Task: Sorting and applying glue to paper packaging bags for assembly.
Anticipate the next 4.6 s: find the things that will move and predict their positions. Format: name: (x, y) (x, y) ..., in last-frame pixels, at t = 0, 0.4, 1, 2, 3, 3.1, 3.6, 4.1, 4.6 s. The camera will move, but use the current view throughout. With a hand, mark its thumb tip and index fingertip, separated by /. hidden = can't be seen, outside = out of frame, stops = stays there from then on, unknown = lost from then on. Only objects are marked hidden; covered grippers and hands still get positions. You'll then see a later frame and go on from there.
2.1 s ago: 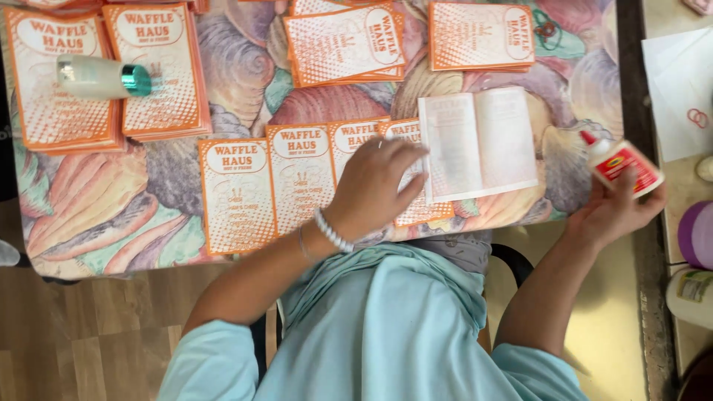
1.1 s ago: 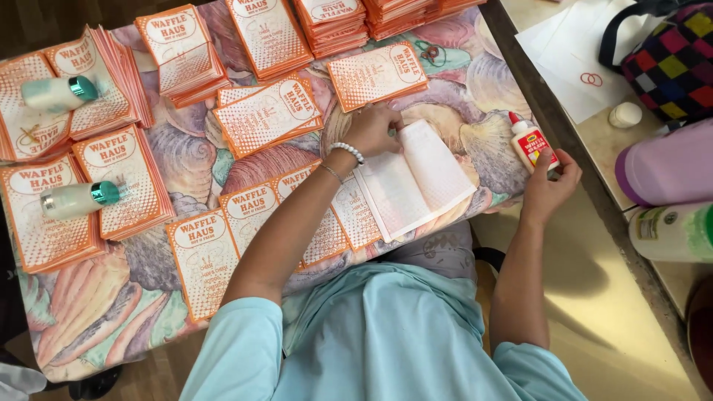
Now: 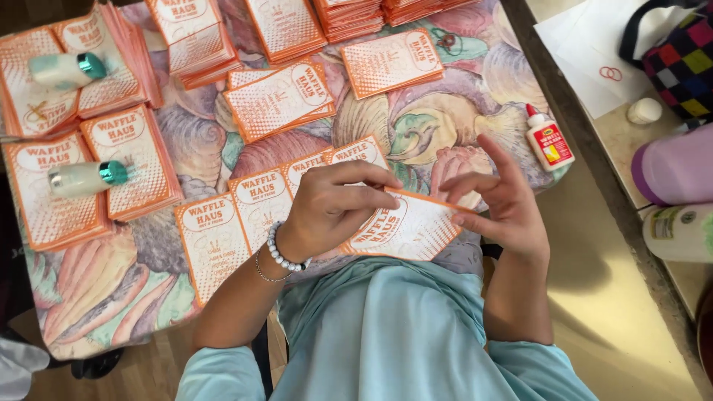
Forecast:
orange and white Waffle Haus paper bag: (403, 226) (412, 229) (434, 207) (418, 224) (382, 213) (392, 210) (366, 224) (383, 206) (365, 187)
left hand: (381, 192)/(399, 209) (400, 252)/(406, 196) (412, 217)/(399, 177) (396, 195)/(392, 192) (352, 186)/(351, 184) (368, 191)/(368, 189) (325, 184)/(325, 186) (335, 184)/(322, 155) (365, 188)/(361, 177)
right hand: (451, 222)/(480, 134) (439, 217)/(483, 126) (454, 193)/(523, 121) (447, 191)/(522, 121) (518, 163)/(578, 118) (457, 193)/(480, 143) (505, 153)/(474, 145) (416, 183)/(435, 127) (388, 173)/(414, 108)

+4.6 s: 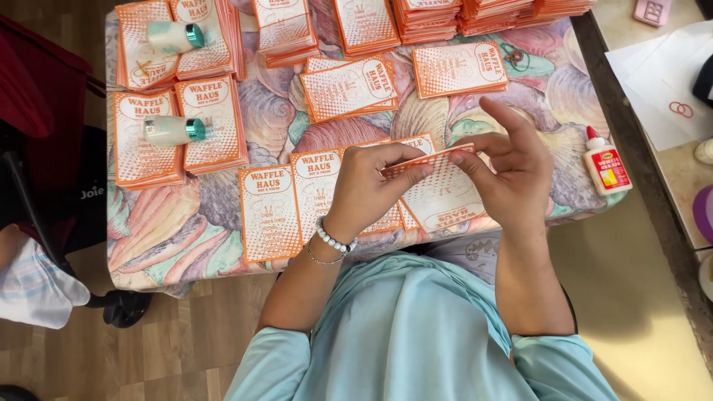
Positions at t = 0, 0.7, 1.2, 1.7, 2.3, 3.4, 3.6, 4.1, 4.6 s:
orange and white Waffle Haus paper bag: (432, 165) (438, 188) (435, 186) (432, 194) (450, 175) (468, 190) stops
left hand: (430, 167)/(428, 157) (416, 161)/(417, 155) (402, 156)/(399, 160) (417, 168)/(413, 170) (397, 159)/(394, 162) (411, 168)/(411, 166) (411, 170)/(410, 163) (410, 169)/(407, 168) (408, 163)/(412, 164)
right hand: (452, 159)/(490, 99) (458, 157)/(490, 110) (470, 153)/(499, 109) (443, 162)/(448, 164) (490, 206)/(510, 165) (528, 175)/(572, 140) (538, 176)/(578, 145) (542, 174)/(594, 140) (508, 178)/(541, 140)

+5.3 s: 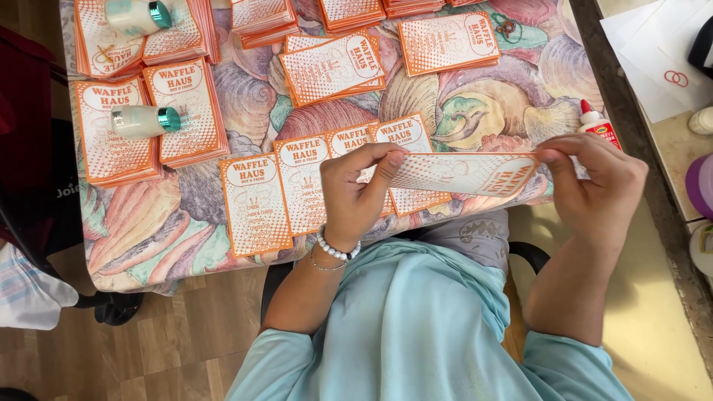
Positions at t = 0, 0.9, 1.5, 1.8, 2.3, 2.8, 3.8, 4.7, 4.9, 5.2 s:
orange and white Waffle Haus paper bag: (462, 174) (454, 187) (424, 176) (444, 179) (436, 177) (437, 178) (430, 190) (402, 164) (398, 164) (404, 167)
left hand: (398, 154)/(402, 151) (384, 157)/(390, 158) (398, 153)/(400, 154) (380, 145)/(385, 147) (376, 141)/(377, 142) (371, 143)/(375, 147) (411, 161)/(414, 166) (326, 134)/(329, 136) (326, 139)/(329, 136) (331, 141)/(334, 141)
right hand: (548, 140)/(542, 153) (513, 157)/(548, 126) (427, 151)/(436, 162) (520, 149)/(524, 158) (491, 155)/(527, 114) (495, 156)/(524, 117) (425, 170)/(427, 158) (470, 159)/(516, 85) (465, 135)/(514, 82) (475, 133)/(528, 84)

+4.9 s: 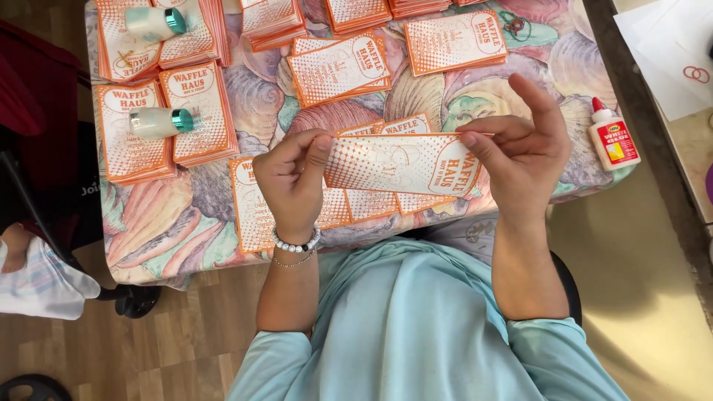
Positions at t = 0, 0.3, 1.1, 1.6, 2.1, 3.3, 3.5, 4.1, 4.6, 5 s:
white glue bottle with red nozzle: (614, 139) (614, 139) (614, 139) (614, 139) (614, 139) (607, 124) (609, 133) (512, 141) (469, 134) (531, 134)
orange and white Waffle Haus paper bag: (401, 163) (407, 166) (415, 161) (410, 167) (408, 117) (513, 110) stops
orange and white Waffle Haus paper bag: (417, 199) (417, 199) (417, 199) (417, 199) (417, 199) (417, 199) (417, 199) (446, 134) (426, 126) (440, 121)
left hand: (326, 137)/(330, 135) (331, 139)/(333, 139) (337, 133)/(344, 139) (361, 125)/(369, 136) (380, 132)/(387, 127) (437, 196)/(429, 201) (442, 190)/(438, 192) (432, 157)/(430, 155) (395, 195)/(384, 191) (404, 188)/(408, 157)
right hand: (465, 133)/(514, 80) (475, 131)/(528, 81) (504, 115)/(532, 69) (409, 147)/(417, 130) (517, 145)/(495, 144) (580, 125)/(591, 115) (593, 138)/(624, 127) (504, 156)/(522, 142) (462, 147)/(483, 133) (541, 130)/(548, 117)

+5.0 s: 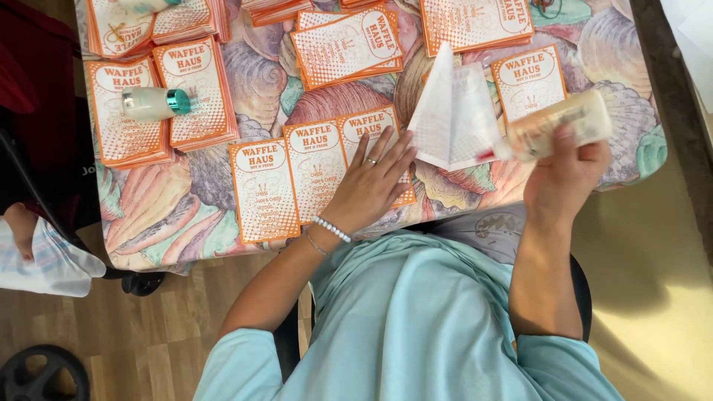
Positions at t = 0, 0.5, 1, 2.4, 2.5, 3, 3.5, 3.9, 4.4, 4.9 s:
white glue bottle with red nozzle: (551, 128) (489, 127) (459, 161) (462, 157) (465, 157) (439, 164) (473, 157) (509, 148) (552, 137) (583, 138)
orange and white Waffle Haus paper bag: (453, 114) (435, 123) stops
left hand: (412, 184)/(417, 150) (408, 208)/(403, 173) (393, 209)/(395, 182) (378, 213)/(396, 193) (378, 213)/(396, 192) (377, 214)/(397, 192) (377, 214)/(394, 194) stops
right hand: (563, 126)/(572, 111) (515, 111)/(492, 102) (445, 176)/(460, 152) (450, 162)/(471, 144) (452, 160)/(474, 143) (426, 171)/(444, 156) (457, 159)/(479, 141) (496, 146)/(518, 136) (541, 130)/(555, 133) (578, 129)/(597, 122)

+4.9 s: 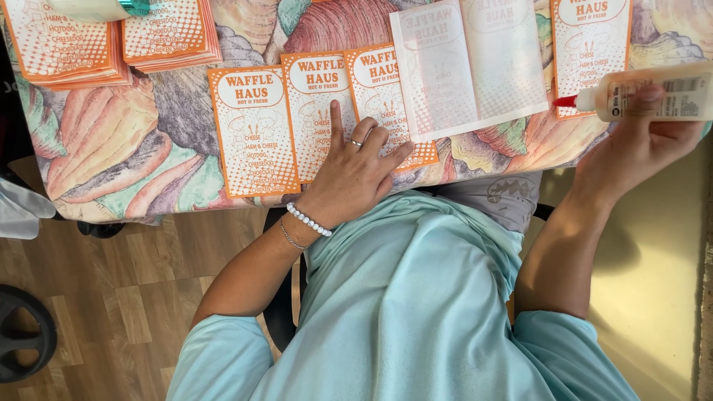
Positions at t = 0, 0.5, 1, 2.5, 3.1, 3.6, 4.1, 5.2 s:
white glue bottle with red nozzle: (649, 95) (478, 106) (466, 85) outside outside outside (692, 117) outside
orange and white Waffle Haus paper bag: (469, 61) (469, 61) (469, 61) (469, 61) (469, 61) (489, 69) (474, 90) (451, 175)
left hand: (392, 174)/(411, 146) (389, 169)/(409, 146) (390, 168)/(407, 145) (396, 179)/(401, 142) (386, 150)/(382, 146) (482, 10)/outside (482, 31)/outside (431, 126)/(468, 108)
right hand: (653, 83)/(678, 76) (464, 103)/(484, 87) (456, 85)/(470, 72) outside outside outside (702, 122)/(712, 130) (516, 178)/(561, 90)

